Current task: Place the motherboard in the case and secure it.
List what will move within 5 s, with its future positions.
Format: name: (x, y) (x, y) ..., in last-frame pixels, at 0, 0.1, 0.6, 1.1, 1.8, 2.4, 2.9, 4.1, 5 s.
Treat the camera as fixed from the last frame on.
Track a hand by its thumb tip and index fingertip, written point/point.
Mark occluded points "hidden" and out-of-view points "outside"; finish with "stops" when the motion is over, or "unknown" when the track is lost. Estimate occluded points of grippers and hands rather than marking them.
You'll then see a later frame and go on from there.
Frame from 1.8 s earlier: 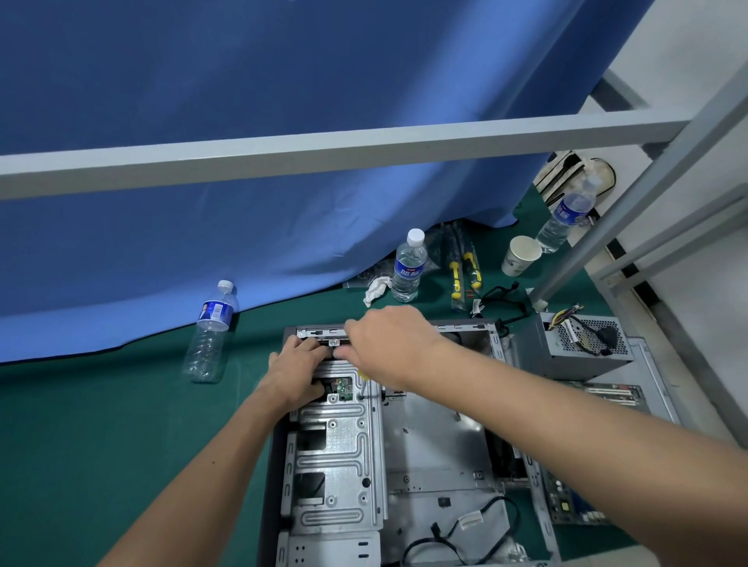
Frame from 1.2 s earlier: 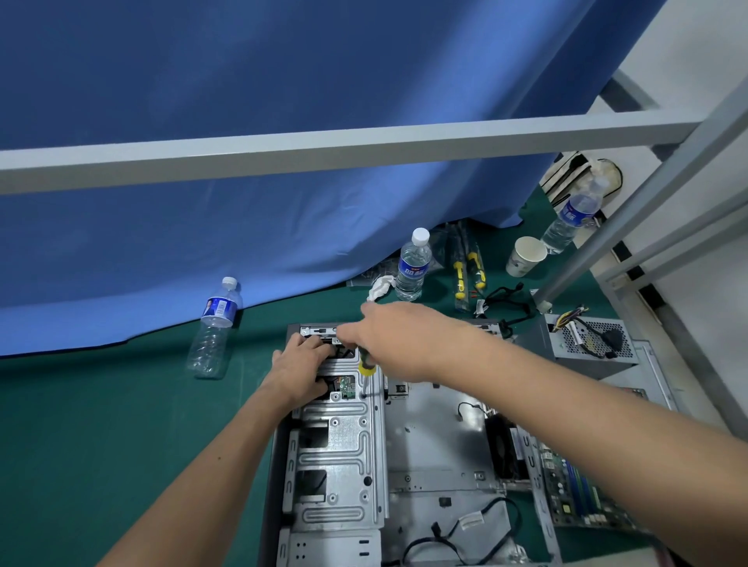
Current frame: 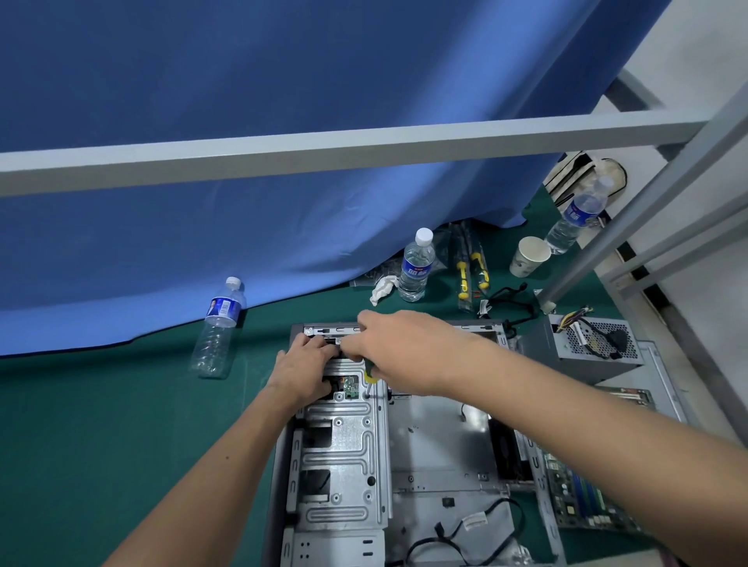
green and yellow screwdriver: (369, 376) (370, 380) (371, 379) (369, 372) (360, 370) (499, 355) (570, 462) (564, 420) (450, 400)
left hand: (327, 381)/(337, 351) (329, 381)/(336, 351) (328, 381)/(336, 349) (328, 382)/(336, 350) (326, 380)/(335, 350) (370, 406)/(352, 375) (415, 440)/(397, 422) (412, 453)/(398, 434) (410, 417)/(419, 410)
right hand: (366, 351)/(354, 344) (356, 347)/(364, 347) (350, 352)/(371, 340) (348, 351)/(371, 330) (359, 365)/(364, 348) (516, 383)/(504, 378) (557, 477)/(565, 489) (536, 422)/(541, 425) (428, 403)/(450, 431)

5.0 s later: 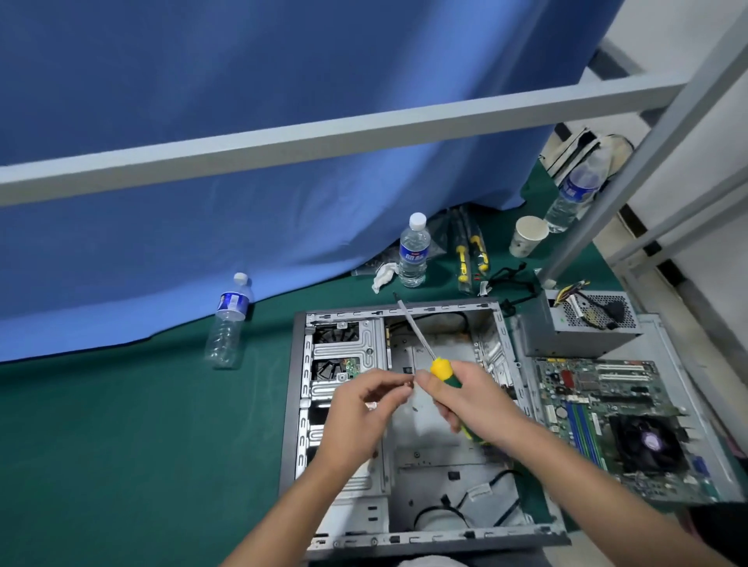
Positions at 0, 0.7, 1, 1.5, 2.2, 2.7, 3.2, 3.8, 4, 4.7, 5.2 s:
green and yellow screwdriver: (441, 368) (460, 387) (459, 384) (442, 370) (398, 331) (354, 285) (343, 285) (332, 284) stops
small screw: (411, 380) (379, 364) (373, 364) (367, 374) (352, 366) hidden hidden hidden hidden hidden hidden
left hand: (404, 387)/(411, 379) (378, 371)/(380, 357) (373, 371)/(376, 362) (362, 377)/(366, 370) (352, 372)/(351, 368) (341, 325)/(340, 322) (336, 321)/(336, 323) (329, 350)/(328, 329) (329, 365)/(328, 333) (328, 362)/(328, 343) (329, 363)/(329, 343)
right hand: (419, 372)/(441, 398) (445, 388)/(472, 395) (449, 385)/(471, 391) (455, 380)/(439, 367) (414, 316)/(412, 296) (351, 271)/(341, 246) (342, 278)/(326, 255) (332, 261)/(328, 261) (307, 266)/(325, 259) (317, 263)/(324, 261) (311, 258)/(324, 255)

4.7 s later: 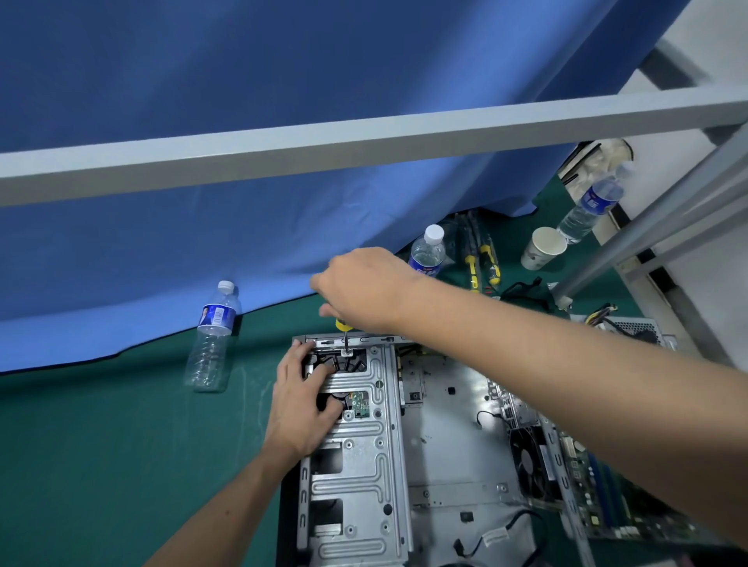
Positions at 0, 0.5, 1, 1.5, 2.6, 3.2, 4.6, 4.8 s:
green and yellow screwdriver: (344, 325) (342, 323) (342, 326) (338, 336) (335, 330) (343, 333) (355, 462) (357, 461)
left hand: (332, 398)/(331, 372) (333, 398)/(332, 372) (333, 399)/(331, 372) (333, 399)/(332, 369) (334, 398)/(332, 369) (334, 398)/(332, 369) (365, 461)/(348, 464) (367, 461)/(351, 461)
right hand: (327, 294)/(334, 289) (320, 287)/(334, 282) (325, 300)/(329, 284) (333, 311)/(325, 307) (316, 305)/(321, 289) (329, 317)/(334, 294) (359, 508)/(354, 493) (392, 519)/(381, 485)

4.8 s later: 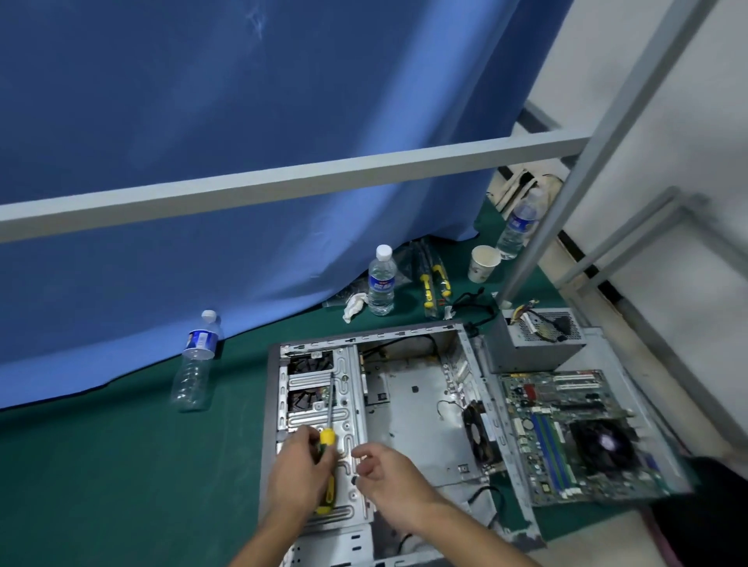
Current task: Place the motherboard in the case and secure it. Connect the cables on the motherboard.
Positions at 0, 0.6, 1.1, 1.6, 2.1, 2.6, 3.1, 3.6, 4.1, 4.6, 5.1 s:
green motherboard with CPU fan: (577, 435) (577, 435) (577, 435) (585, 435) (651, 438) (663, 417) (619, 401) (500, 396) (423, 389) stops
black cable with white tag: (472, 500) (472, 500) (472, 500) (472, 500) (472, 500) (472, 500) (472, 500) (472, 500) (472, 500) (472, 500) (435, 531)
left hand: (336, 438)/(322, 440) (365, 454)/(358, 428) (553, 470)/(529, 424) (555, 468)/(536, 423) (613, 416)/(606, 431) (629, 403)/(623, 410) (599, 389)/(605, 402) (448, 411)/(428, 399) (360, 406)/(352, 386) (362, 401)/(354, 392) (374, 435)/(365, 399)
right hand: (357, 477)/(348, 454) (517, 423)/(506, 404) (620, 480)/(591, 412) (626, 466)/(593, 414) (710, 436)/(665, 397) outside/(666, 355) (651, 363)/(602, 341) (505, 409)/(498, 348) (392, 419)/(410, 358) (396, 414)/(408, 352) (441, 516)/(438, 506)

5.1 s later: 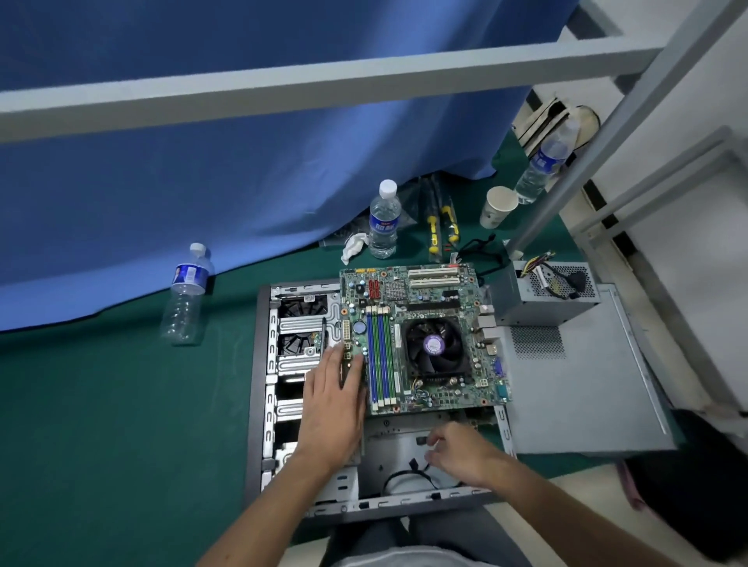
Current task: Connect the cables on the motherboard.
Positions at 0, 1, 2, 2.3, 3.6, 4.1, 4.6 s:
green motherboard with CPU fan: (418, 339) (418, 339) (418, 339) (418, 339) (420, 374) (438, 399) (421, 396)
black cable with white tag: (418, 472) (433, 410) (497, 360) (439, 421) (332, 403) (383, 469) (360, 487)
left hand: (364, 385)/(357, 348) (420, 418)/(424, 444) (557, 339)/(552, 299) (512, 295)/(522, 300) (272, 287)/(289, 297) (342, 382)/(340, 410) (339, 401)/(342, 425)
right hand: (426, 462)/(424, 451) (462, 398)/(472, 399) (550, 324)/(546, 318) (532, 294)/(525, 277) (441, 419)/(416, 342) (456, 449)/(438, 366) (434, 446)/(416, 365)

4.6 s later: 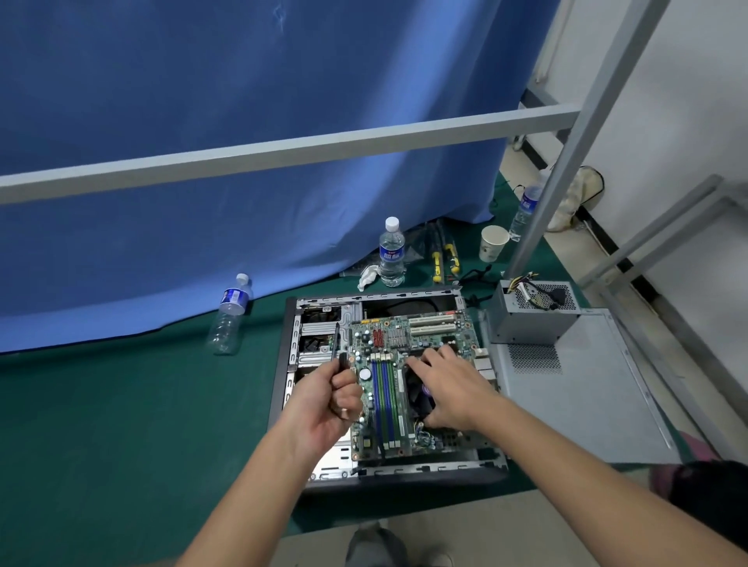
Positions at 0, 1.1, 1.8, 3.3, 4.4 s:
black cable with white tag: (354, 435) (370, 386) (384, 395) (322, 407) (332, 409)
left hand: (340, 360)/(339, 371) (366, 314)/(372, 323) (369, 315)/(374, 319) (351, 316)/(351, 316) (359, 324)/(361, 321)
right hand: (422, 419)/(407, 350) (371, 306)/(370, 297) (378, 309)/(370, 300) (403, 341)/(404, 342) (402, 337)/(402, 351)

